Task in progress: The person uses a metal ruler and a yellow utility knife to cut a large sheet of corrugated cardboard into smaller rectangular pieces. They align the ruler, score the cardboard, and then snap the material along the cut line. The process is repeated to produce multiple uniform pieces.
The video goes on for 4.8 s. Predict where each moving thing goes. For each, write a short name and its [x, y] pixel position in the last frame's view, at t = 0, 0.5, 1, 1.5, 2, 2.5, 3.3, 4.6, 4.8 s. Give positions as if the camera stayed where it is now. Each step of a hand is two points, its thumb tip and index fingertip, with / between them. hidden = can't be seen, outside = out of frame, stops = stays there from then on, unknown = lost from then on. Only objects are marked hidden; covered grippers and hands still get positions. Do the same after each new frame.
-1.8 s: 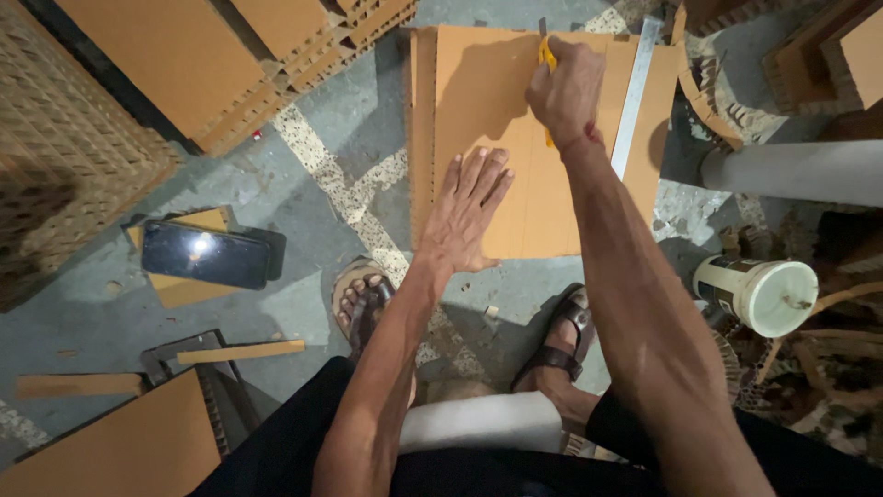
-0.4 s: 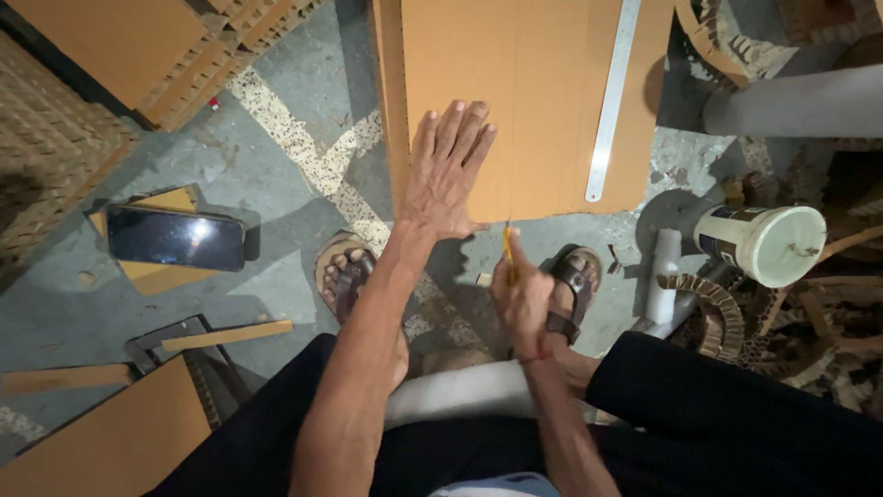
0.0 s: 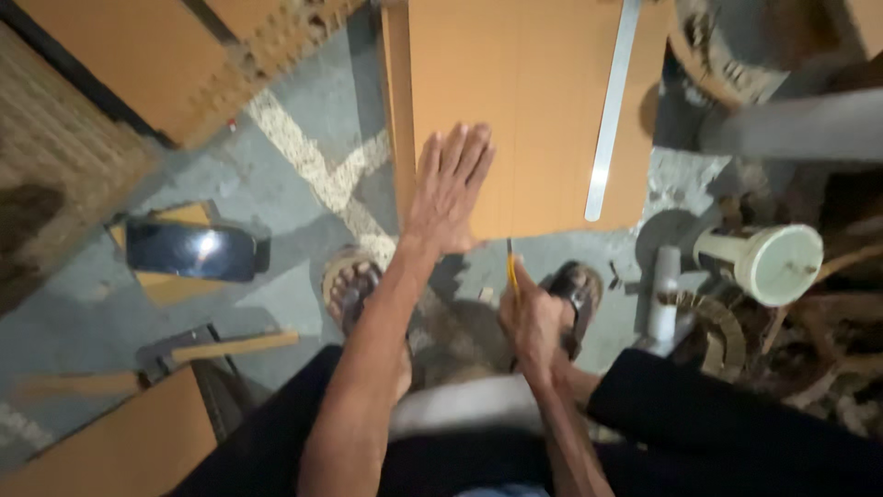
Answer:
yellow utility knife: [513, 273] [522, 68] [506, 45] [509, 68] [506, 240] [507, 268] [598, 46] [591, 218] [592, 269]
left hand: [483, 245]/[489, 145] [483, 248]/[487, 145] [484, 243]/[489, 146] [485, 243]/[487, 145] [477, 236]/[487, 140] [484, 250]/[495, 143] [488, 246]/[505, 156] stops
right hand: [511, 291]/[514, 266] [519, 80]/[534, 50] [513, 54]/[522, 30] [515, 73]/[515, 73] [505, 244]/[505, 221] [496, 280]/[504, 254] [577, 60]/[593, 32] [565, 225]/[569, 205] [570, 274]/[572, 255]

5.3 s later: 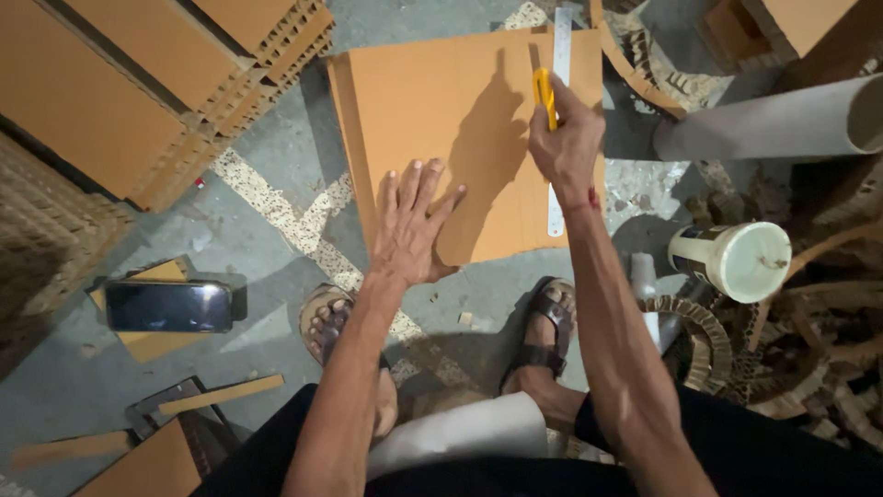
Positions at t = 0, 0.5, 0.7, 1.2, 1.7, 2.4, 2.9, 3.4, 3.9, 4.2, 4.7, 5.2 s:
yellow utility knife: [546, 99] [525, 65] [525, 63] [534, 160] [548, 269] [466, 358] stops
metal ruler: [560, 83] [560, 83] [560, 83] [560, 83] [560, 83] [560, 83] [601, 115] [685, 99] [546, 152] [522, 124] [547, 174] [620, 323]
scored honeycomb cardboard sheet: [476, 145] [476, 145] [476, 145] [476, 145] [476, 145] [476, 145] [471, 140] [466, 125] [395, 192] [380, 194] [437, 183] [477, 253]
narrow honeycomb cardboard strip: hidden hidden hidden hidden hidden hidden hidden hidden hidden [419, 194] [442, 173] [491, 243]
left hand: [456, 269]/[461, 185] [452, 274]/[460, 187] [455, 274]/[460, 186] [458, 263]/[459, 185] [455, 266]/[458, 186] [451, 261]/[454, 181] [440, 211]/[374, 151] [346, 140]/[301, 139] [395, 142]/[326, 80] [390, 145]/[321, 123] [361, 123]/[296, 142] [396, 238]/[393, 208]
right hand: [541, 108]/[554, 76] [531, 78]/[531, 62] [529, 75]/[530, 58] [537, 168]/[539, 154] [542, 273]/[544, 250] [545, 194]/[600, 179] [588, 186]/[588, 191] [619, 188]/[609, 192] [551, 177]/[534, 178] [557, 166]/[564, 161] [581, 232]/[561, 211] [622, 250]/[613, 210]

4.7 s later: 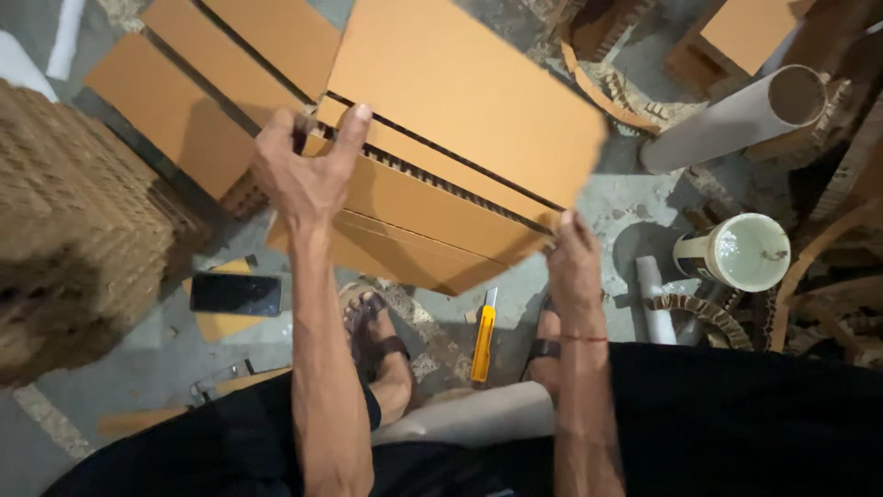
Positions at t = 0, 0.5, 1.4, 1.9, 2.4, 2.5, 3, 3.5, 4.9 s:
scored honeycomb cardboard sheet: [435, 173] [464, 213] [476, 249] [498, 238] [499, 249] [500, 247] [488, 246] [485, 232] [458, 245]
narrow honeycomb cardboard strip: [439, 166] [479, 212] [535, 246] [550, 254] [563, 258] [567, 252] [545, 235] [556, 215] [618, 132]
left hand: [369, 116]/[326, 141] [388, 175]/[390, 168] [515, 299]/[511, 271] [532, 305]/[505, 290] [535, 316]/[508, 303] [536, 318]/[510, 308] [524, 304]/[509, 293] [514, 290]/[508, 279] [469, 302]/[463, 273]
right hand: [568, 216]/[553, 207] [603, 222]/[597, 198] [553, 259]/[566, 231] [547, 265]/[567, 221] [551, 257]/[557, 242] [553, 247]/[553, 247] [533, 262]/[541, 229] [531, 249]/[540, 221] [550, 240]/[551, 224]

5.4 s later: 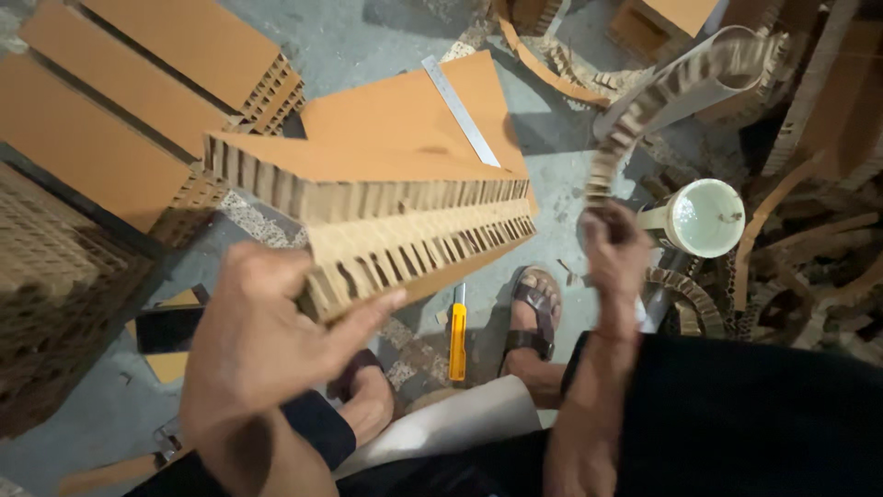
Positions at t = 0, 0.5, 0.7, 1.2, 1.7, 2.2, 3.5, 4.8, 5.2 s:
scored honeycomb cardboard sheet: [400, 228] [436, 226] [472, 254] [461, 196] [410, 215] [404, 223] [417, 241] [407, 233] [390, 229]
narrow honeycomb cardboard strip: hidden hidden hidden hidden [436, 226] [485, 259] [518, 194] [541, 137] [517, 71]
left hand: [386, 297]/[380, 272] [328, 217]/[331, 195] [342, 213]/[346, 192] [372, 244]/[363, 207] [397, 228]/[361, 223] [470, 319]/[439, 309] [509, 315]/[470, 302] [443, 287]/[438, 261] [439, 298]/[428, 269]
right hand: [591, 215]/[593, 206] [672, 237]/[663, 212] [655, 229]/[640, 219] [644, 207]/[617, 202] [552, 229]/[565, 198] [502, 272]/[505, 228] [506, 226]/[509, 219] [501, 230]/[507, 207] [505, 204]/[506, 201]

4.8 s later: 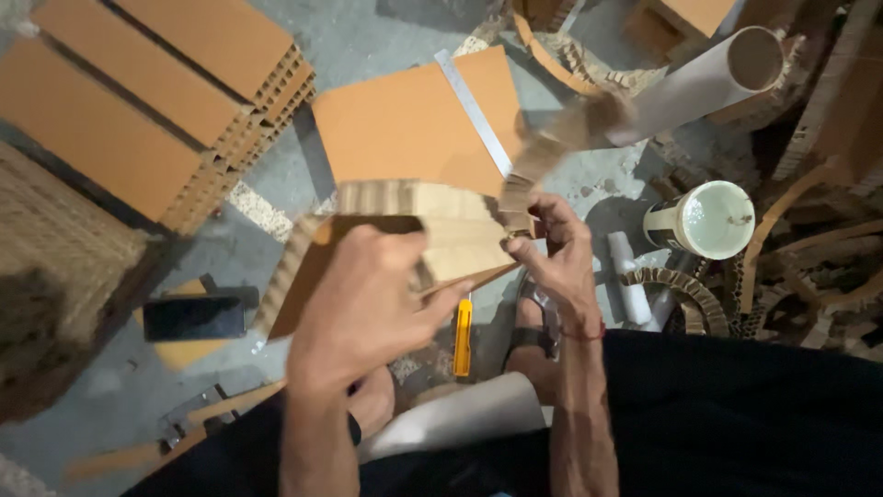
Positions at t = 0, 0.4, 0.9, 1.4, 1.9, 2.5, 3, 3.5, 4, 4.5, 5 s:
scored honeycomb cardboard sheet: [421, 235] [405, 229] [390, 243] [377, 231] [458, 245] [390, 193] [409, 202] [409, 208] [416, 199] stops
narrow honeycomb cardboard strip: [552, 142] [528, 78] [531, 98] hidden hidden hidden hidden hidden hidden hidden hidden
left hand: [456, 288]/[450, 262] [452, 298]/[441, 270] [413, 320]/[402, 282] [381, 318]/[375, 277] [374, 394]/[380, 336] [306, 167]/[290, 121] [445, 281]/[396, 181] [447, 296]/[401, 195] [449, 292]/[403, 192] [430, 273]/[407, 189] [438, 281]/[405, 191]
right hand: [511, 233]/[518, 211] [515, 208]/[516, 206] [535, 210]/[533, 203] [786, 274]/[802, 253] [583, 206]/[536, 204] [542, 225]/[540, 209] [532, 225]/[538, 214] [453, 141]/[441, 138] [427, 160]/[441, 189] [481, 251]/[495, 253] [498, 219]/[534, 188]

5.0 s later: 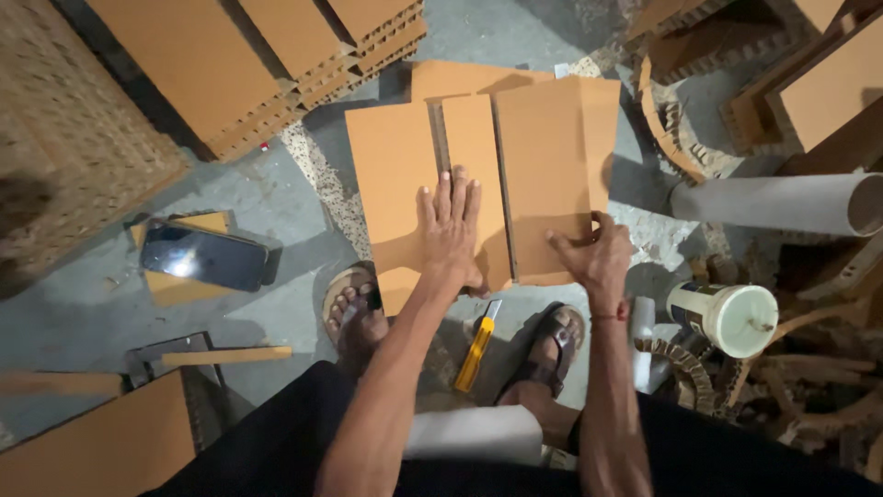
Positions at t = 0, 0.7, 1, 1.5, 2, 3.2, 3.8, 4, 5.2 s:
left hand: [470, 276]/[471, 178] [483, 282]/[470, 177] [483, 290]/[474, 181] [480, 295]/[476, 182] [482, 276]/[481, 179] [480, 286]/[481, 179] [478, 282]/[475, 178] [478, 287]/[478, 183] [456, 145]/[451, 115]
right hand: [548, 235]/[590, 217] [522, 231]/[564, 166] [505, 230]/[554, 166] [515, 213]/[552, 146] [521, 216]/[558, 142] [560, 184]/[608, 140] [484, 109]/[480, 88] [496, 161]/[493, 142] [474, 228]/[484, 190]

